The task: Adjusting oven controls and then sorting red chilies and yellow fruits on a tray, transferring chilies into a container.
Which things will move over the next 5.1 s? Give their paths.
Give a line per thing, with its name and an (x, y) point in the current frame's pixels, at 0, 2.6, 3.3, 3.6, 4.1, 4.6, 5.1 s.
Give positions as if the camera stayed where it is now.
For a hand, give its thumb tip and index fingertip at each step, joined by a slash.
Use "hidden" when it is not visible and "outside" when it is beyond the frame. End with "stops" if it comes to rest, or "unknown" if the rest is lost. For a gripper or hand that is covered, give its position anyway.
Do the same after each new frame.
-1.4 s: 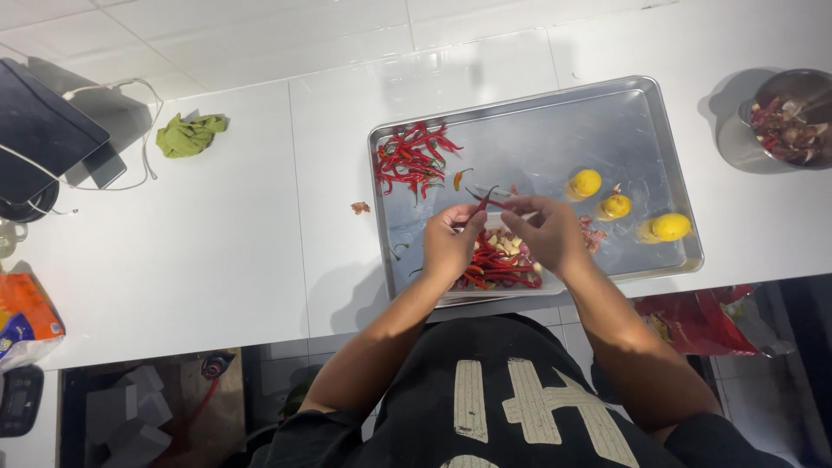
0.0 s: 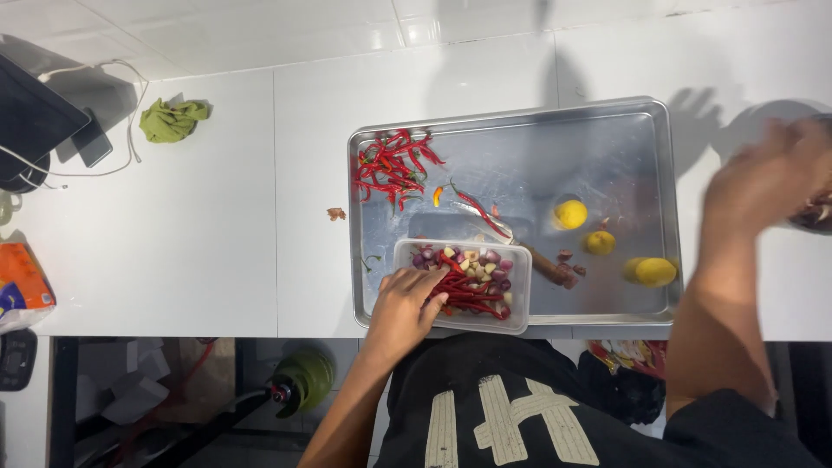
small bunch of red chilies: hidden hidden (392, 268) (405, 273) (419, 290) hidden hidden
left hand: (444, 293)/(445, 271) (374, 211)/(385, 205) (389, 271)/(395, 265) (398, 283)/(404, 277) (424, 290)/(427, 293) (422, 269)/(418, 268) (420, 279)/(431, 276)
right hand: (738, 141)/(741, 148) (707, 277)/(733, 285) (416, 270)/(416, 268) (440, 268)/(441, 265) (447, 305)/(451, 314) (483, 277)/(487, 272) (456, 281)/(457, 278)

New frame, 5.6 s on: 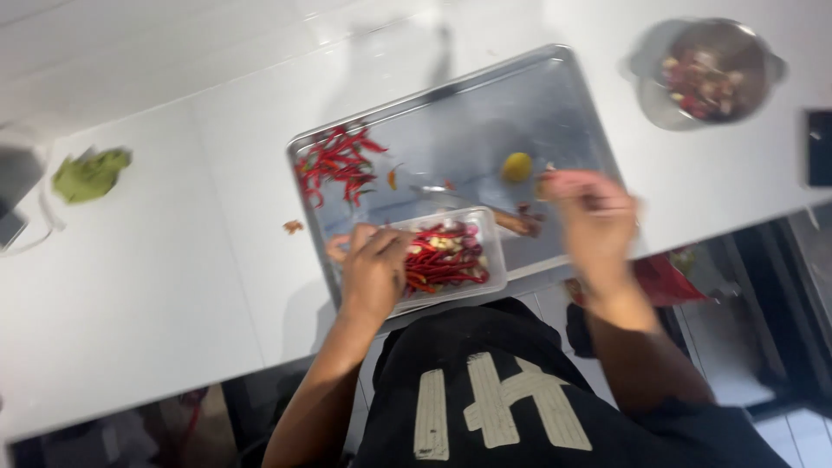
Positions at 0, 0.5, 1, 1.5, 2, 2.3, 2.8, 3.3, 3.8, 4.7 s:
small bunch of red chilies: hidden hidden hidden (357, 131) (389, 135) (404, 136) (392, 141) (378, 146) (361, 153) (412, 233)
left hand: (400, 245)/(409, 248) (418, 291)/(420, 262) (323, 358)/(314, 340) (277, 367)/(267, 347) (277, 387)/(262, 370) (279, 396)/(262, 380) (272, 412)/(254, 397) (273, 402)/(260, 385) (309, 282)/(307, 271) (407, 236)/(416, 232)

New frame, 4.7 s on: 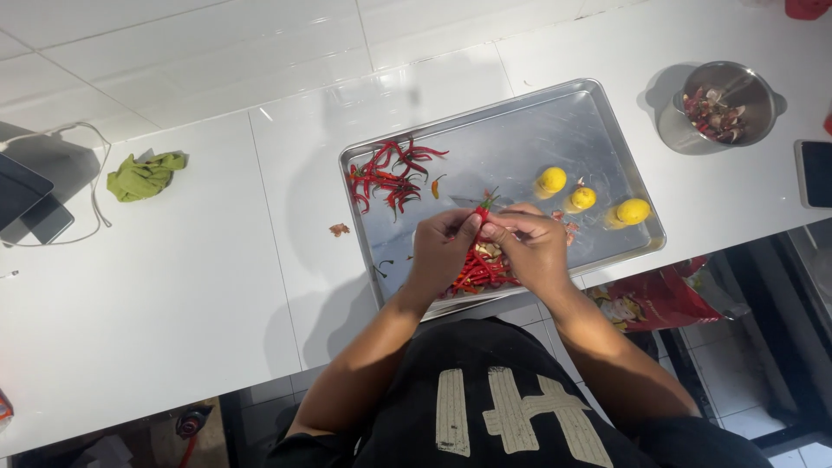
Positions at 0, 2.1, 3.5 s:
left hand: (479, 217)/(483, 216) (475, 271)/(471, 242) (394, 320)/(389, 309)
right hand: (484, 226)/(490, 213) (562, 106)/(559, 99) (416, 158)/(414, 158)

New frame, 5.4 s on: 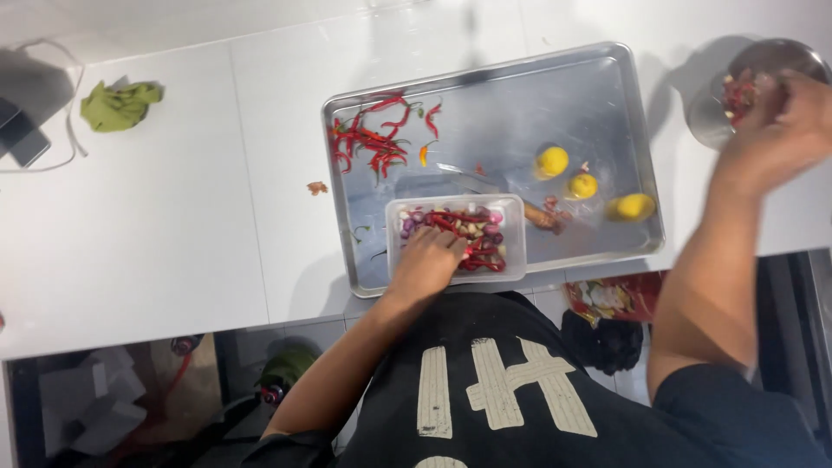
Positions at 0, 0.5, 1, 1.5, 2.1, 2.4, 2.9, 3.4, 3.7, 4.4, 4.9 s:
bunch of long red chilies: hidden hidden hidden hidden (322, 146) (339, 155) (353, 166) (388, 167) (377, 159) (429, 230) (454, 222)
left hand: (457, 250)/(460, 243) (350, 155)/(364, 142) (361, 153)/(377, 145) (363, 144)/(378, 142) (334, 147)/(330, 147) (348, 161)/(348, 165) (357, 167)/(358, 166) (391, 166)/(390, 157) (385, 172)/(381, 162) (460, 231)/(462, 219) (454, 230)/(452, 222)

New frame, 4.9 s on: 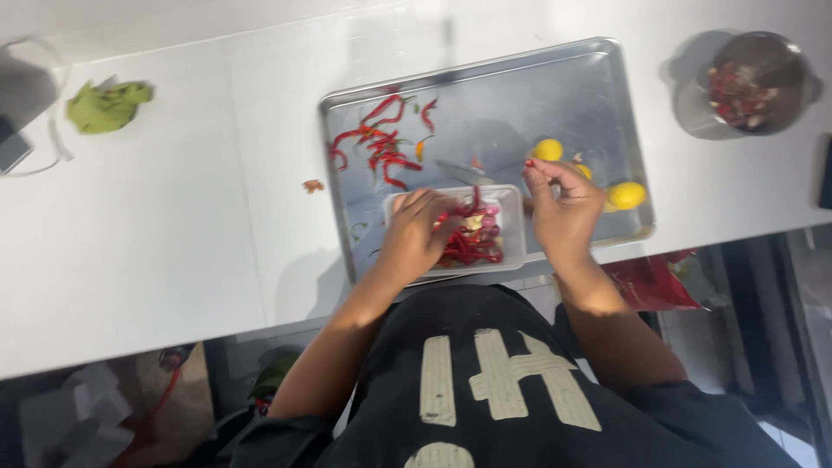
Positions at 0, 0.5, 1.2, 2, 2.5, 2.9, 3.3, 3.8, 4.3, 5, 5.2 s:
slender red chili: hidden hidden hidden hidden (382, 135) (415, 186) (440, 199) (432, 185) hidden hidden hidden
curved red chili: (426, 116) (426, 116) (426, 116) (426, 116) (426, 116) (426, 116) (426, 116) (426, 116) (426, 116) (420, 125) (421, 133)
left hand: (459, 220)/(456, 212) (442, 225)/(451, 220) (445, 224)/(445, 221) (377, 182)/(397, 176) (388, 146)/(382, 141) (415, 191)/(409, 184) (429, 205)/(436, 205) (431, 188)/(435, 200) (429, 242)/(431, 227) (380, 265)/(373, 250) (372, 261)/(366, 245)
right hand: (527, 166)/(531, 162) (635, 128)/(637, 103) (450, 223)/(458, 223) unknown

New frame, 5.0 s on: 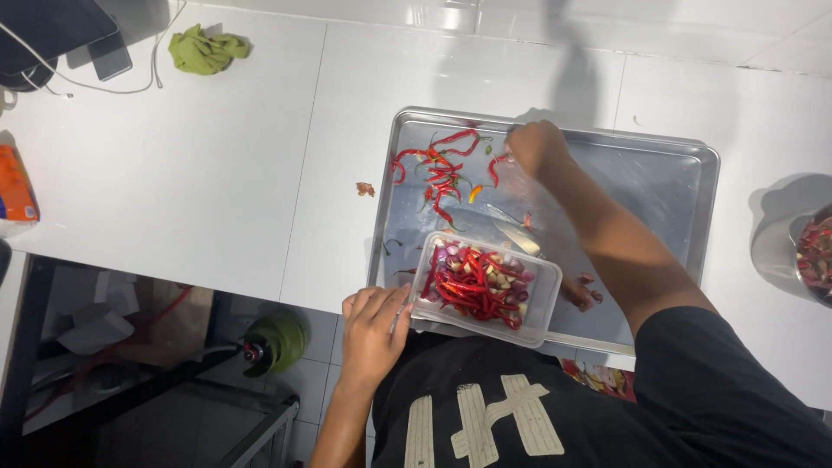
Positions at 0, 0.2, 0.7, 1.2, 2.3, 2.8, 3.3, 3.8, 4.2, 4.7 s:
curved red chili: (494, 166) (492, 175) (517, 204) (501, 289) hidden hidden hidden hidden hidden hidden
long red chili: (465, 151) (465, 151) (465, 151) (465, 151) (465, 151) (465, 151) (464, 150) (480, 246) (489, 276) hidden
left hand: (411, 305)/(410, 288) (406, 298)/(405, 281) (473, 247)/(472, 223) (503, 292)/(505, 285) (508, 306)/(509, 301) (431, 165)/(448, 158) (463, 153)/(467, 155) (474, 245)/(472, 246) (481, 281)/(484, 284) (496, 312)/(496, 308)
right hand: (519, 150)/(524, 159) (506, 168)/(508, 171) (533, 212)/(538, 214) (524, 303)/(525, 305) (556, 289)/(552, 287) unknown

